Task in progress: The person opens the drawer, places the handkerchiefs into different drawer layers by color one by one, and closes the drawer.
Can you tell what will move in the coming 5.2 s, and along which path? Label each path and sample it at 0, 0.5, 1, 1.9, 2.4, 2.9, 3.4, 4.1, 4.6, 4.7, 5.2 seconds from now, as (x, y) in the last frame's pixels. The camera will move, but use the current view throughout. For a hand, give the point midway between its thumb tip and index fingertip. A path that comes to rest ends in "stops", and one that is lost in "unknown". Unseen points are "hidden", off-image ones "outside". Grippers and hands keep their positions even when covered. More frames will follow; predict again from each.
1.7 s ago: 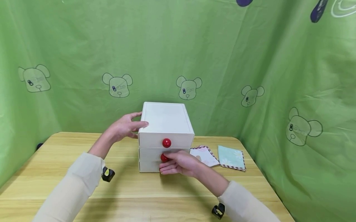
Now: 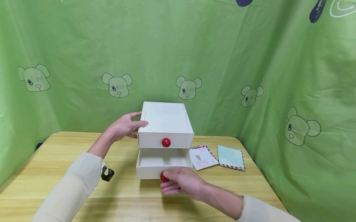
white drawer with red knob: (165, 171) (164, 181) (165, 188) stops
right hand: (171, 174) (171, 185) (171, 194) (176, 201) (184, 178) (202, 137) (221, 119) (243, 133) (250, 145) (250, 147) (250, 153)

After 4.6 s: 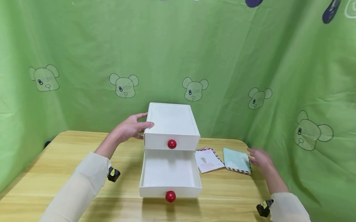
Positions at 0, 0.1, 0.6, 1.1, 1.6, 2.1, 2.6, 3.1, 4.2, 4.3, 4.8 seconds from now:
right hand: (257, 148) (257, 150) (256, 156) unknown

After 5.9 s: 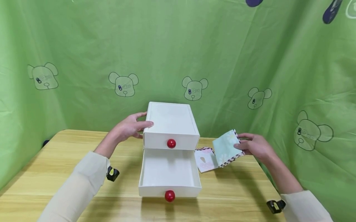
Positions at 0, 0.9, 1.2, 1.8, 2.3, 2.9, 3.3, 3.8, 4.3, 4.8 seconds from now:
light blue floral handkerchief: (228, 149) (216, 153) (212, 156) (196, 158) (193, 158) (187, 162) (184, 163) (183, 165) (183, 168) (176, 169)
right hand: (242, 140) (230, 139) (226, 141) (211, 144) (206, 145) (200, 150) (197, 154) (198, 155) (199, 159) (193, 160)

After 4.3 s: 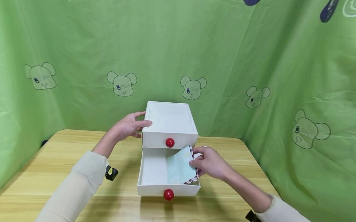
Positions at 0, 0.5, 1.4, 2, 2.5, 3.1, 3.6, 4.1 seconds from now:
light blue floral handkerchief: (181, 166) (174, 168) (169, 168) stops
right hand: (197, 158) (191, 159) (189, 161) (191, 159) (189, 160) (190, 158) (185, 163) (180, 176)

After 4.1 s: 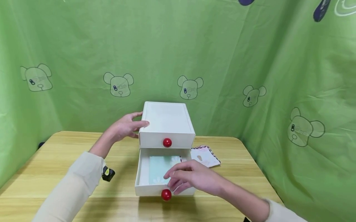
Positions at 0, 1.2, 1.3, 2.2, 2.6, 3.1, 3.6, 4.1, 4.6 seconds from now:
white drawer with red knob: (166, 189) (166, 189) (166, 189) (167, 174) (166, 169) (166, 162) (166, 157) (165, 154) (165, 154)
right hand: (177, 175) (175, 195) (174, 194) (174, 179) (174, 172) (174, 164) (173, 159) stops

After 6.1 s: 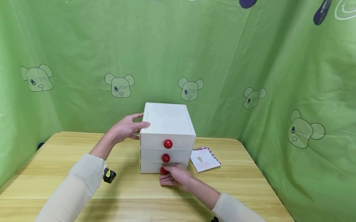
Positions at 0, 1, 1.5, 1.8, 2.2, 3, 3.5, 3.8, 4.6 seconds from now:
white drawer with red knob: (164, 168) (164, 168) (164, 174) (164, 178) (164, 183) (164, 185) (163, 188) (163, 192) (164, 206)
right hand: (170, 168) (171, 169) (170, 175) (170, 180) (170, 186) (171, 187) (170, 191) (170, 196) (170, 211)

